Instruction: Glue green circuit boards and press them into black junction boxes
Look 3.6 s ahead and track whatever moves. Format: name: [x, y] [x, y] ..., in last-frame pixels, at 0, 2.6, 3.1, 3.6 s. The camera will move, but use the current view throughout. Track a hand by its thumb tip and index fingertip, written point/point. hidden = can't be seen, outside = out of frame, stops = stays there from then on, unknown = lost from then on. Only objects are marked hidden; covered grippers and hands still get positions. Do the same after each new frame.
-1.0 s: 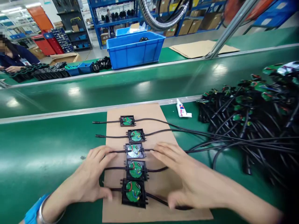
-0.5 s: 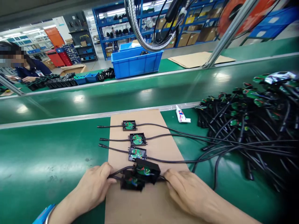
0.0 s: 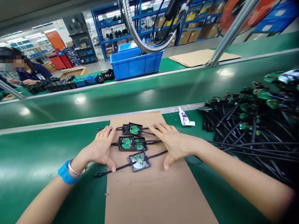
bunch of assembled junction boxes with cables: [134, 145] [64, 116] stops
left hand: [117, 166]/[115, 129] [54, 134]/[50, 124] outside outside

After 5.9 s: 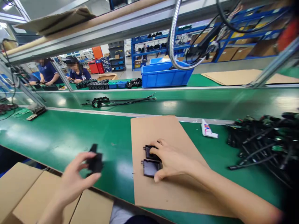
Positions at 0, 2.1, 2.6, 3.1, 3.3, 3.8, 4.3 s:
black junction box: [152, 152] [154, 129] stops
black junction box: [151, 168] [153, 138] stops
black junction box: [95, 161] hidden hidden hidden hidden hidden [153, 177]
bunch of cabled green circuit boards: hidden hidden outside hidden hidden outside [241, 137]
right hand: [159, 178]/[153, 157] [155, 134]/[153, 132] outside unknown

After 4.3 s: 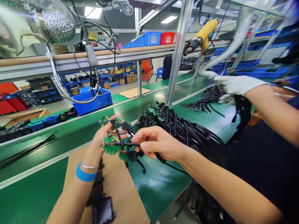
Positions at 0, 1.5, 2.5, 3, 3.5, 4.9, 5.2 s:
round green circuit board with cables: hidden hidden [111, 121] [97, 158] [96, 159] [89, 151] [89, 151]
round green circuit board with cables: hidden hidden [115, 127] [92, 167] [92, 167] [96, 161] [95, 161]
bunch of cabled green circuit boards: [114, 142] [81, 208] hidden hidden hidden hidden hidden
right hand: [140, 150]/[134, 147] [141, 147]/[146, 147] [127, 136]/[127, 131] [123, 147]/[121, 140] [96, 159]/[96, 158] [110, 154]/[111, 157] [110, 156]/[111, 158]

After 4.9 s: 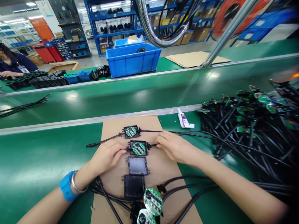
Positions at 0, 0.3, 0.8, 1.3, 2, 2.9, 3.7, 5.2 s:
black junction box: [138, 148] [135, 144] stops
round green circuit board with cables: [139, 148] [135, 145] stops
round green circuit board with cables: [153, 200] [153, 200] [153, 200] [153, 200] [138, 166] [137, 161] stops
round green circuit board with cables: [146, 218] [146, 218] [146, 218] [146, 218] [146, 218] [138, 207] [142, 188] [143, 181]
left hand: [123, 150]/[125, 150] [121, 147]/[120, 148] [119, 145]/[120, 144] [131, 193]/[128, 176] [118, 165]/[121, 164] [124, 203]/[127, 192] [124, 187]/[128, 182] outside
right hand: [158, 144]/[157, 147] [154, 145]/[153, 146] [158, 147]/[153, 147] [153, 172]/[152, 169] [152, 166]/[151, 164] [149, 215]/[150, 199] [159, 186]/[153, 183] outside

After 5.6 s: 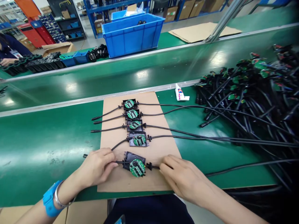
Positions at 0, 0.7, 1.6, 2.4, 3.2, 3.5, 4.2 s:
round green circuit board with cables: [137, 167] [144, 160] [142, 146] hidden hidden hidden hidden
white glue tube: [179, 93] [179, 93] [141, 95] [135, 98] [136, 100] [139, 99] [156, 112]
left hand: [117, 162]/[114, 166] [120, 156]/[121, 155] [139, 95]/[136, 107] [135, 96]/[138, 103] [136, 96]/[139, 102] [138, 95]/[143, 100] [133, 133]/[136, 137]
right hand: [168, 167]/[170, 176] [172, 136]/[170, 138] [138, 92]/[140, 99] [136, 103]/[139, 102] [137, 105]/[139, 99] [141, 100]/[142, 91] [150, 102]/[149, 105]

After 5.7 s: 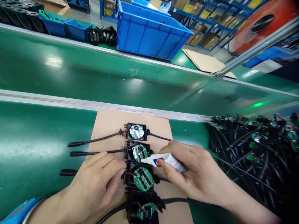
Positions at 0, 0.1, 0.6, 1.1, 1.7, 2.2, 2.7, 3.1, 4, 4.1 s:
white glue tube: [161, 161] [161, 161] [159, 153] [165, 161] [158, 135] [152, 128] [148, 125] [155, 133] [164, 137] [177, 148]
left hand: [119, 170]/[127, 169] [119, 170]/[127, 169] [119, 170]/[127, 168] [120, 169]/[127, 169] [119, 168]/[126, 168] [118, 168]/[126, 167] [118, 168]/[125, 168] [119, 169]/[125, 169] [118, 173]/[125, 172] [121, 180]/[128, 180]
right hand: [162, 162]/[160, 161] [162, 162]/[160, 162] [161, 154]/[158, 154] [168, 160]/[166, 161] [158, 135]/[158, 138] [151, 128]/[151, 130] [147, 125]/[148, 128] [154, 134]/[152, 134] [164, 138]/[163, 139] [176, 148]/[175, 150]

